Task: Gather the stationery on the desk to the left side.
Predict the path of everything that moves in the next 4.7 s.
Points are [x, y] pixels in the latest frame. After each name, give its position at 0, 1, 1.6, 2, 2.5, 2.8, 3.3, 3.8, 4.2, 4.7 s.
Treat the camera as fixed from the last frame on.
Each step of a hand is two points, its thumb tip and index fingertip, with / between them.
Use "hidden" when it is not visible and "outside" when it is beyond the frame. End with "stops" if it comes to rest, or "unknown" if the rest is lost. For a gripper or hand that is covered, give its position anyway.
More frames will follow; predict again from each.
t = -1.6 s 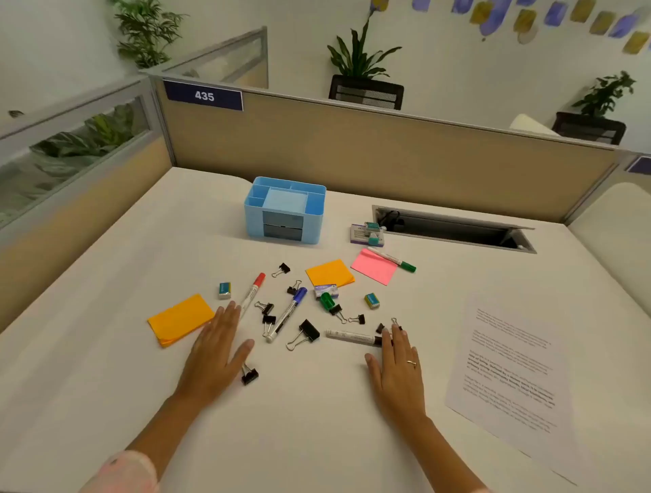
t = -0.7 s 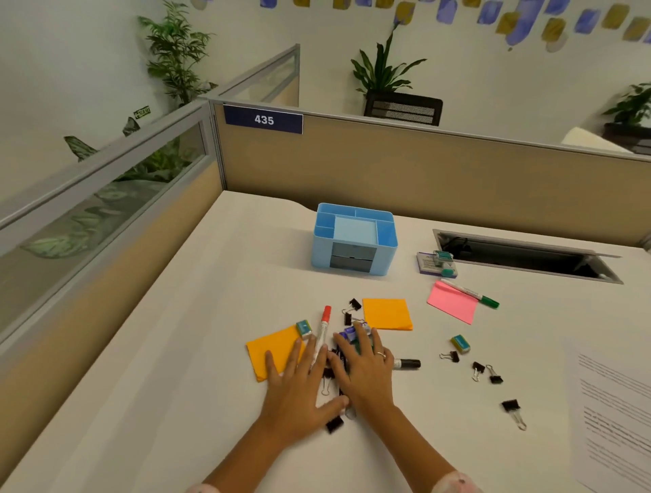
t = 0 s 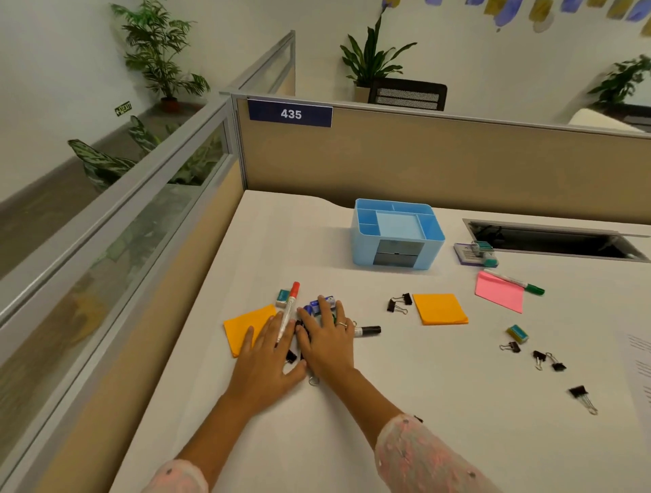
green-capped marker: [515, 283] [515, 283] [510, 280] [505, 288] [467, 306] [420, 301] [355, 291] [359, 272] [359, 272] [325, 274]
blue-capped marker: [310, 315] [303, 334] [303, 334] [303, 334] [303, 334] [303, 334] [289, 344] stops
black-capped marker: [361, 331] [349, 335] [349, 335] [349, 335] [349, 335] [349, 335] [307, 360] stops
orange sticky note pad: [440, 309] [440, 309] [440, 309] [440, 309] [397, 314] [354, 305] [313, 285] stops
pink sticky note pad: [499, 291] [499, 291] [495, 290] [483, 295] [437, 309] [391, 306] [329, 299] [332, 301] [332, 301] [325, 298]
small teal eraser: [518, 333] [518, 333] [508, 309] [495, 313] [442, 329] [392, 326] [363, 325] [331, 324] stops
green sharpener: hidden [331, 322] [331, 322] [331, 322] [331, 322] [331, 322] [308, 324] stops
small blue staple box: [322, 304] [321, 305] [321, 305] [321, 305] [321, 305] [321, 305] [298, 299] stops
large black binder clip: [323, 356] [323, 356] [323, 356] [323, 356] [323, 356] [323, 356] [327, 366] [318, 371] stops
black binder clip: [404, 299] [404, 299] [404, 299] [404, 299] [369, 300] [333, 290] [304, 273] stops
black binder clip: [395, 306] [395, 306] [395, 306] [395, 306] [373, 311] hidden hidden hidden hidden hidden
black binder clip: [290, 357] [315, 353] stops
black binder clip: [512, 347] [512, 347] [512, 347] [512, 347] [470, 385] [463, 389] [463, 389] hidden hidden hidden
black binder clip: [343, 324] [343, 324] [343, 324] [343, 324] [343, 324] [343, 324] [318, 328] [305, 332] stops
black binder clip: hidden hidden hidden hidden hidden [371, 362] [348, 368] [340, 371] stops
left hand: [307, 356]/[292, 321] [412, 373]/[404, 344] [392, 343]/[367, 324] [389, 341]/[365, 326] [390, 337]/[368, 324] [296, 330]/[278, 315] [275, 334]/[257, 319] [268, 337]/[254, 315] [267, 335]/[253, 317] [268, 331]/[253, 318]
right hand: [300, 325]/[301, 308] [554, 367]/[575, 355] [497, 301]/[511, 277] [482, 306]/[486, 287] [432, 317]/[445, 299] [381, 313]/[397, 295] [317, 307]/[333, 287] [438, 354]/[467, 350] [376, 290]/[396, 279] [328, 305]/[339, 286]

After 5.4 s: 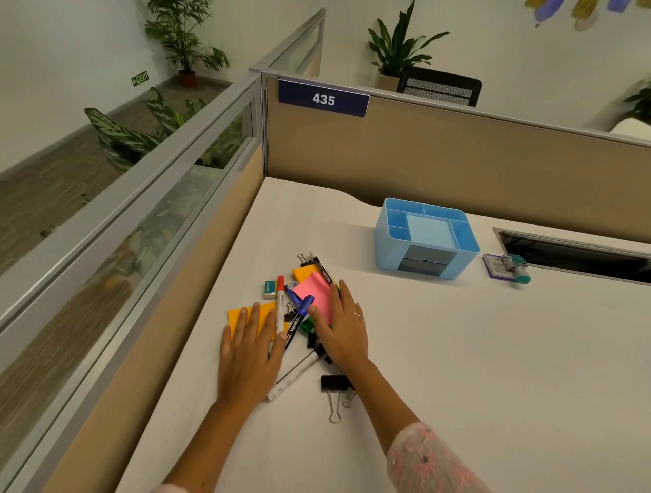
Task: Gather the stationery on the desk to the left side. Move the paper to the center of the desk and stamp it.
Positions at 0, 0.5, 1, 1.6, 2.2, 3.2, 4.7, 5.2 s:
printed paper sheet: outside outside outside outside outside outside [592, 404] [540, 371]
green-capped marker: [324, 272] [355, 271] [372, 263] [312, 282] [286, 306] [263, 302] stops
left hand: [283, 333]/[271, 309] [270, 340]/[260, 313] [274, 345]/[261, 320] [273, 339]/[265, 331] [270, 338]/[264, 331] [476, 429]/[457, 399] [509, 430]/[464, 396] [497, 426]/[463, 392]
right hand: [311, 305]/[331, 281] [377, 304]/[378, 291] [380, 290]/[382, 274] [314, 313]/[317, 311] [288, 320]/[291, 319] [574, 448]/[565, 436] outside outside

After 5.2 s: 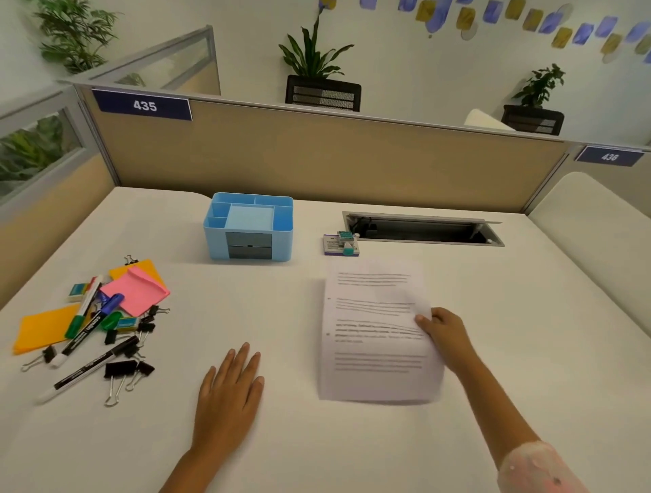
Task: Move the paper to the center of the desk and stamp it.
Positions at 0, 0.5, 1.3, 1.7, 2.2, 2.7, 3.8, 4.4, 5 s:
printed paper sheet: [378, 331] [308, 348] stops
left hand: [260, 377]/[257, 356] [271, 367]/[267, 340] [262, 360]/[265, 338] [262, 354]/[258, 326] [324, 263]/[321, 244] [335, 253]/[330, 229] [326, 228]/[326, 229] stops
right hand: [418, 321]/[425, 331] [346, 326]/[353, 319] [362, 357]/[360, 342] [369, 342]/[369, 322] [360, 273]/[370, 265] [340, 249]/[349, 241] [345, 223]/[350, 220] [343, 236]/[349, 230] [343, 236]/[349, 230]

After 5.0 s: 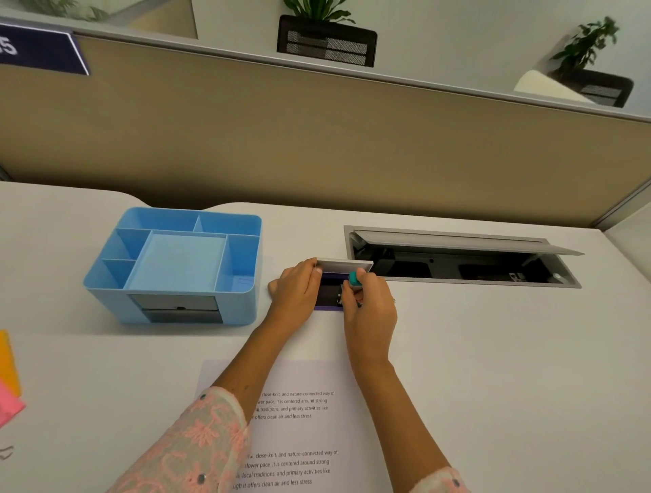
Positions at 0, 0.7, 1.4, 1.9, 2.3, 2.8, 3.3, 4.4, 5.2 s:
teal and grey stamp: [351, 286] [397, 298] [406, 330] [413, 389] outside outside outside outside outside
left hand: [316, 268]/[315, 265] [319, 273]/[320, 255] [338, 310]/[333, 266] [249, 440]/[240, 377] outside outside outside outside outside
right hand: [342, 287]/[353, 276] [407, 303]/[430, 299] [406, 343]/[425, 342] [417, 408]/[438, 407] outside outside outside outside outside

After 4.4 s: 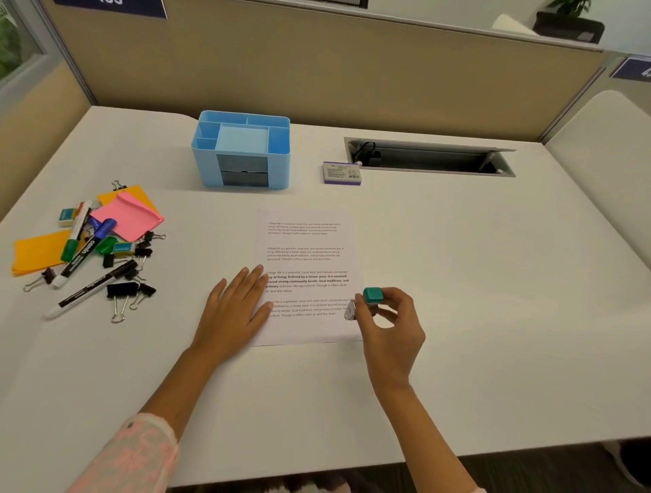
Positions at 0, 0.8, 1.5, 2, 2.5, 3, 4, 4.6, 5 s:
teal and grey stamp: [365, 302] [359, 320] [360, 321] [360, 323] [421, 278] [417, 269] [352, 164] [352, 169] [352, 170]
left hand: [268, 304]/[263, 276] [268, 304]/[263, 277] [267, 304]/[262, 278] [268, 304]/[263, 279] [268, 304]/[263, 277] [268, 303]/[264, 275] [270, 233]/[264, 218] [270, 236]/[264, 218] [265, 237]/[255, 213]
right hand: [358, 299]/[381, 289] [351, 320]/[369, 308] [352, 322]/[365, 316] [351, 325]/[365, 319] [436, 273]/[436, 281] [430, 264]/[433, 269] [347, 173]/[354, 170] [344, 183]/[356, 172] [363, 220]/[369, 214]

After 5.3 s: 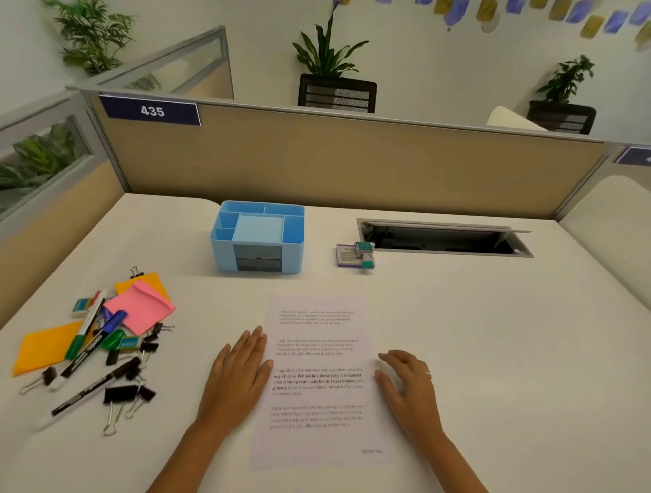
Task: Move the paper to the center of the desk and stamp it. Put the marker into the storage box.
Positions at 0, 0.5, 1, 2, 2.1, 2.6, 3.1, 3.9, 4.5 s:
green-capped marker: [86, 325] [86, 325] [86, 325] [101, 313] [103, 313] [109, 333] [146, 349] [144, 348] [123, 334]
red-capped marker: [87, 310] [87, 310] [87, 310] [87, 310] [87, 310] [87, 310] [80, 304] [123, 318] [136, 335]
black-capped marker: [91, 392] [91, 392] [91, 392] [91, 392] [91, 392] [91, 392] [91, 392] [91, 392] [118, 364]
left hand: [268, 361]/[262, 332] [261, 400]/[259, 371] [251, 405]/[248, 367] [77, 323]/[66, 332] [84, 327]/[73, 331] [62, 346]/[57, 349] [33, 316]/[44, 334] [72, 329]/[72, 342] [88, 360]/[101, 342]
right hand: [380, 375]/[380, 358] [381, 399]/[378, 382] [386, 377]/[389, 360] [175, 393]/[165, 385] [176, 393]/[166, 385] [158, 386]/[154, 364] [113, 361]/[119, 343] [111, 347]/[107, 348] [79, 351]/[83, 345]

